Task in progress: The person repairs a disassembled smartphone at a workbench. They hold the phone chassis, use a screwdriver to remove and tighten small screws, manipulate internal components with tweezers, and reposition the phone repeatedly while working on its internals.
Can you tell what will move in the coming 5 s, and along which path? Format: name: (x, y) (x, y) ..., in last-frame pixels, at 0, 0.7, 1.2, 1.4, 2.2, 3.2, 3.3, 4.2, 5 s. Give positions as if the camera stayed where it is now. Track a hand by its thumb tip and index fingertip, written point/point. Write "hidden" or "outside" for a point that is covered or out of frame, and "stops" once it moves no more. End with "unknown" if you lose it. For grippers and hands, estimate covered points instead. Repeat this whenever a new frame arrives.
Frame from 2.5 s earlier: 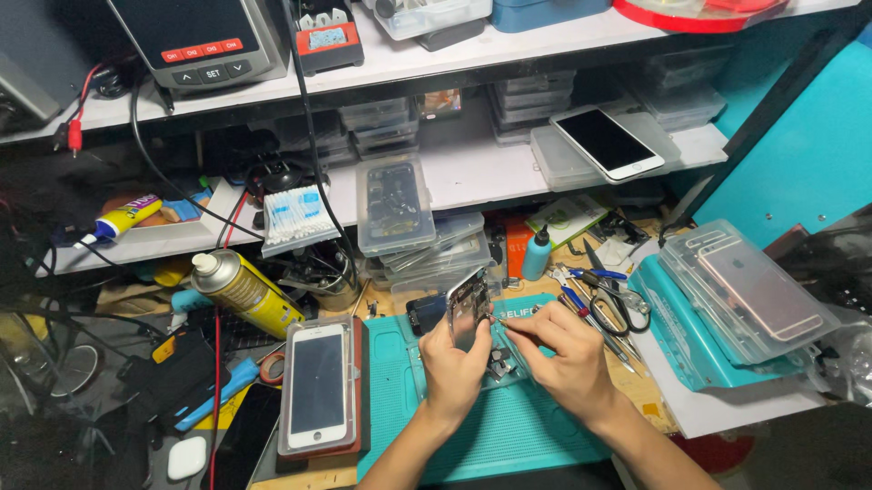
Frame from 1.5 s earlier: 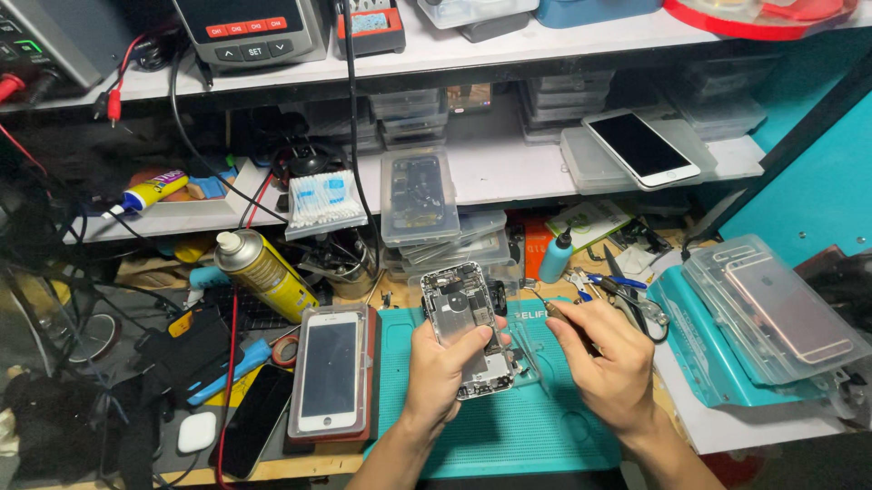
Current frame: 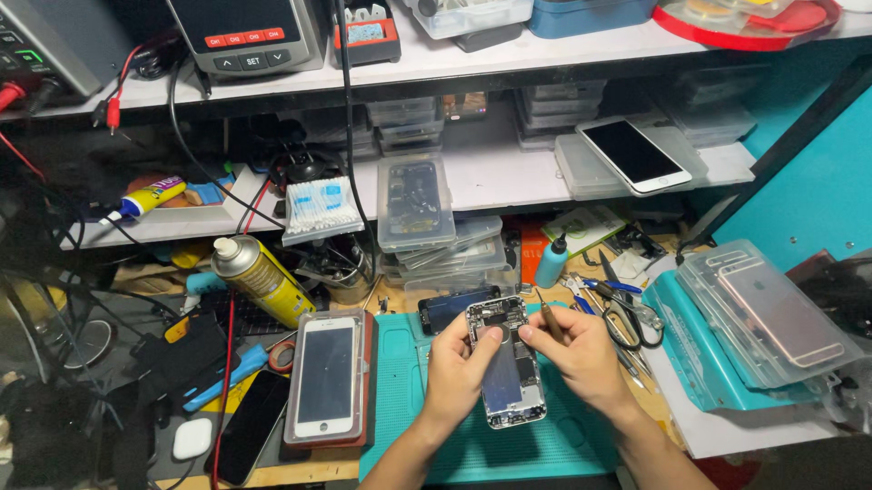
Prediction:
open smartphone chassis: (505, 362) (501, 363) (472, 331) (447, 306) (408, 330) (451, 334) (463, 339) (484, 334) (486, 333)
gold precision screwdriver: (552, 321) (546, 321) (540, 326) (537, 316) (488, 361) (508, 319) (508, 319) (542, 304) (539, 313)
small black flex cable assembly: (507, 368) (507, 368) (507, 368) (507, 368) (485, 364) (486, 343) (482, 340) (493, 329) (491, 331)
left hand: (498, 333)/(505, 322) (473, 323)/(493, 321) (435, 305)/(455, 299) (408, 304)/(422, 294) (403, 343)/(397, 316) (451, 336)/(463, 330) (463, 347)/(471, 342) (471, 325)/(487, 330) (491, 342)/(490, 338)
right hand: (525, 333)/(525, 332) (519, 334)/(520, 336) (517, 332)/(511, 336) (513, 324)/(506, 329) (485, 380)/(495, 368) (497, 327)/(501, 343) (497, 328)/(501, 342) (517, 319)/(516, 313) (510, 330)/(511, 320)

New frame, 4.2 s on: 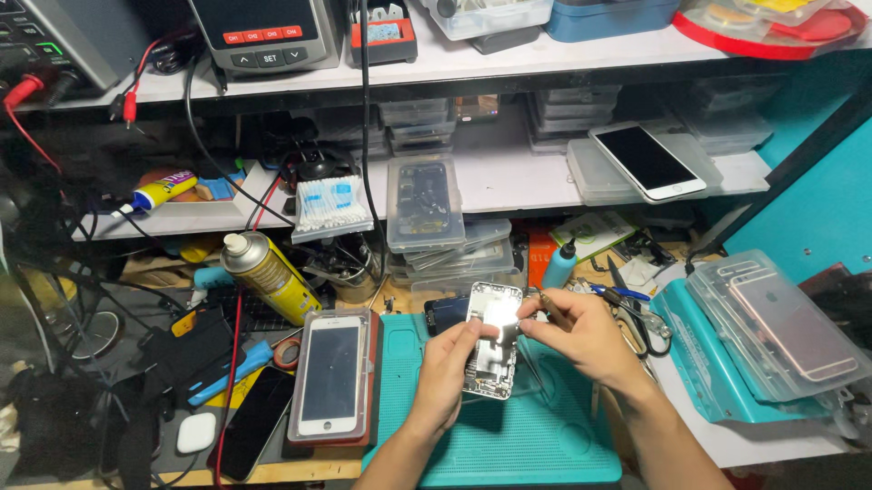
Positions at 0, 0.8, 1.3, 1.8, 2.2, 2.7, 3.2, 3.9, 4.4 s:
open smartphone chassis: (492, 340) (494, 339) (495, 339) (486, 335) (484, 330) (488, 337) (498, 351) (496, 356) (492, 359)
gold precision screwdriver: (552, 312) (548, 320) (550, 319) (553, 319) (543, 327) (574, 316) (563, 318) (549, 317) (537, 316)
small black flex cable assembly: (501, 335) (499, 337) (502, 338) (497, 333) (499, 336) (505, 314) (496, 316) (491, 318) (487, 319)
left hand: (479, 330)/(495, 335) (499, 348)/(498, 344) (503, 349)/(499, 345) (492, 337)/(489, 341) (488, 332)/(484, 337) (485, 335)/(463, 284) (496, 340)/(484, 294) (499, 346)/(486, 295) (494, 349)/(483, 299)
right hand: (526, 326)/(525, 320) (519, 337)/(520, 327) (521, 339)/(520, 328) (516, 335)/(516, 313) (522, 333)/(521, 313) (537, 321)/(540, 305) (527, 322)/(529, 300) (522, 318)/(525, 301) (516, 322)/(518, 305)

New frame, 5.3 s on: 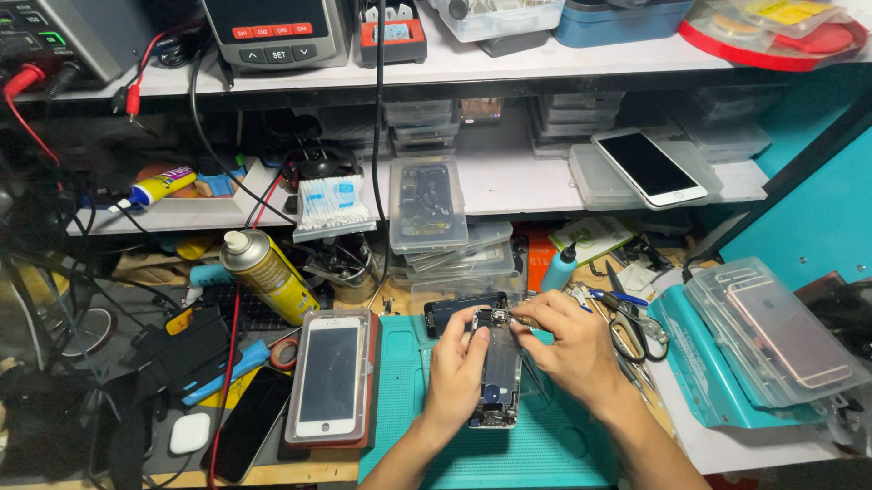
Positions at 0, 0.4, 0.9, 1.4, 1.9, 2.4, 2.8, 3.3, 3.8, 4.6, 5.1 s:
open smartphone chassis: (495, 367) (494, 368) (492, 368) (491, 366) (491, 366) (492, 367) (491, 371) (481, 342) (504, 346) (502, 362) (505, 362)
gold precision screwdriver: (534, 323) (533, 330) (533, 341) (533, 343) (526, 352) (540, 333) (544, 324) (563, 315) (594, 307) (564, 334) (559, 345)
left hand: (486, 330)/(488, 313) (481, 328)/(484, 314) (477, 327)/(482, 311) (477, 328)/(481, 311) (474, 324)/(482, 309) (474, 326)/(480, 312) (479, 326)/(483, 320) (481, 307)/(475, 305) (481, 292)/(487, 292) (490, 311)/(493, 304) (496, 313)/(497, 306)
right hand: (518, 328)/(516, 311) (515, 331)/(514, 309) (513, 330)/(517, 318) (509, 324)/(518, 308) (510, 323)/(515, 310) (511, 318)/(517, 298) (512, 323)/(511, 313) (537, 307)/(530, 275) (568, 303)/(548, 284) (534, 331)/(532, 312) (529, 332)/(531, 314)

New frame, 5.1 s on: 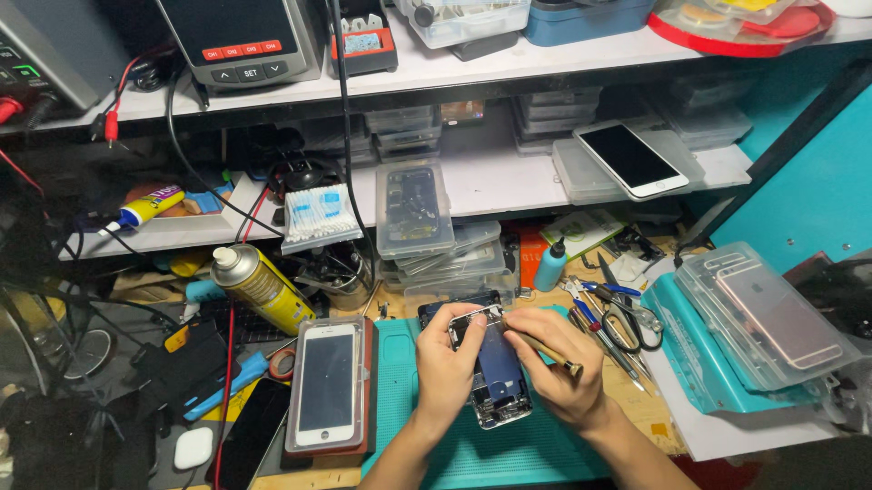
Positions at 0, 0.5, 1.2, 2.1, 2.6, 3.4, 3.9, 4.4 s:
open smartphone chassis: (493, 366) (492, 376) (488, 376) (487, 377) (488, 375) (488, 378) (483, 372) (474, 370)
left hand: (482, 319)/(484, 311) (480, 327)/(482, 321) (476, 325)/(477, 322) (474, 325)/(479, 323) (475, 326)/(482, 326) (472, 332)/(479, 319) (467, 330)/(476, 318) (455, 322)/(468, 321)
right hand: (514, 337)/(514, 320) (508, 345)/(510, 331) (502, 345)/(501, 329) (500, 343)/(501, 328) (501, 345)/(499, 328) (496, 345)/(494, 329) (497, 343)/(495, 327) (505, 345)/(498, 334)

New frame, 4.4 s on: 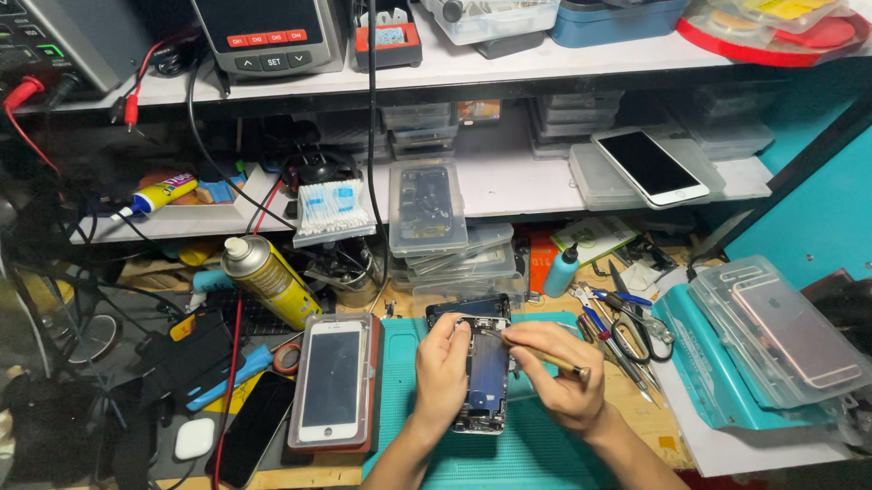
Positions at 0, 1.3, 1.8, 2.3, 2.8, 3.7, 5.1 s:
open smartphone chassis: (485, 374) (502, 366) (508, 370) (517, 381) (511, 352) (399, 323) (425, 311)
gold precision screwdriver: (550, 358) (551, 324) (550, 329) (560, 341) (572, 322) (545, 315) (524, 329)
left hand: (467, 325)/(480, 324) (498, 326)/(500, 329) (508, 332)/(506, 336) (515, 349)/(515, 343) (536, 392)/(522, 364) (426, 312)/(440, 301) (460, 310)/(467, 303)
right hand: (520, 350)/(513, 338) (522, 334)/(518, 317) (524, 342)/(521, 325) (525, 349)/(524, 343) (548, 329)/(552, 336) (558, 284)/(533, 310) (512, 336)/(513, 328)

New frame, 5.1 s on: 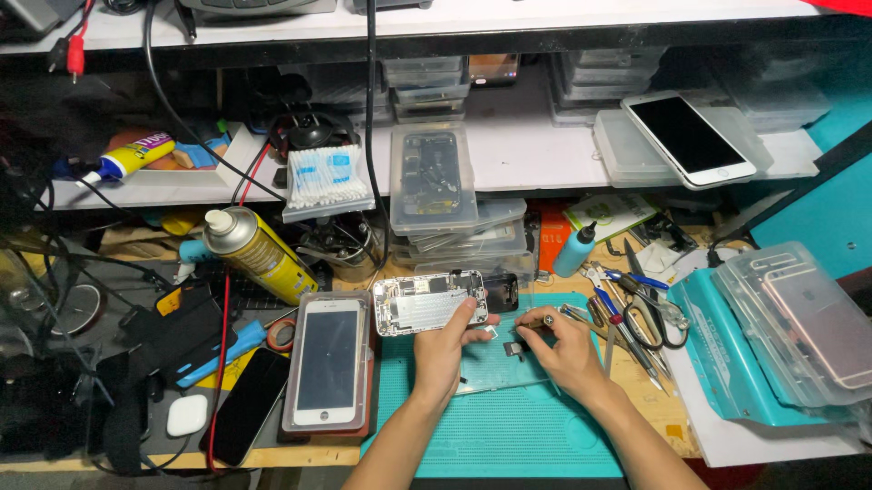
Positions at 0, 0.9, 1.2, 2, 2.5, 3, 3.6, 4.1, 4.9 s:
open smartphone chassis: (429, 302) (455, 311) (456, 318) (448, 327) (447, 328) (444, 331) (439, 337) (444, 341) (445, 343)
gold precision screwdriver: (537, 323) (582, 290) (563, 300) (554, 312) (552, 310) (552, 310) (549, 312) stops
left hand: (469, 303)/(476, 294) (511, 318)/(503, 278) (510, 326)/(514, 312) (503, 335)/(499, 317) (504, 332)/(504, 322) (503, 333)/(503, 323) stops
right hand: (523, 330)/(524, 321) (583, 288)/(577, 284) (564, 297)/(556, 296) (545, 315)/(543, 302) (546, 312)/(542, 305) (546, 310)/(541, 305) (540, 313)/(536, 306) (525, 330)/(527, 315) (528, 326)/(530, 315)

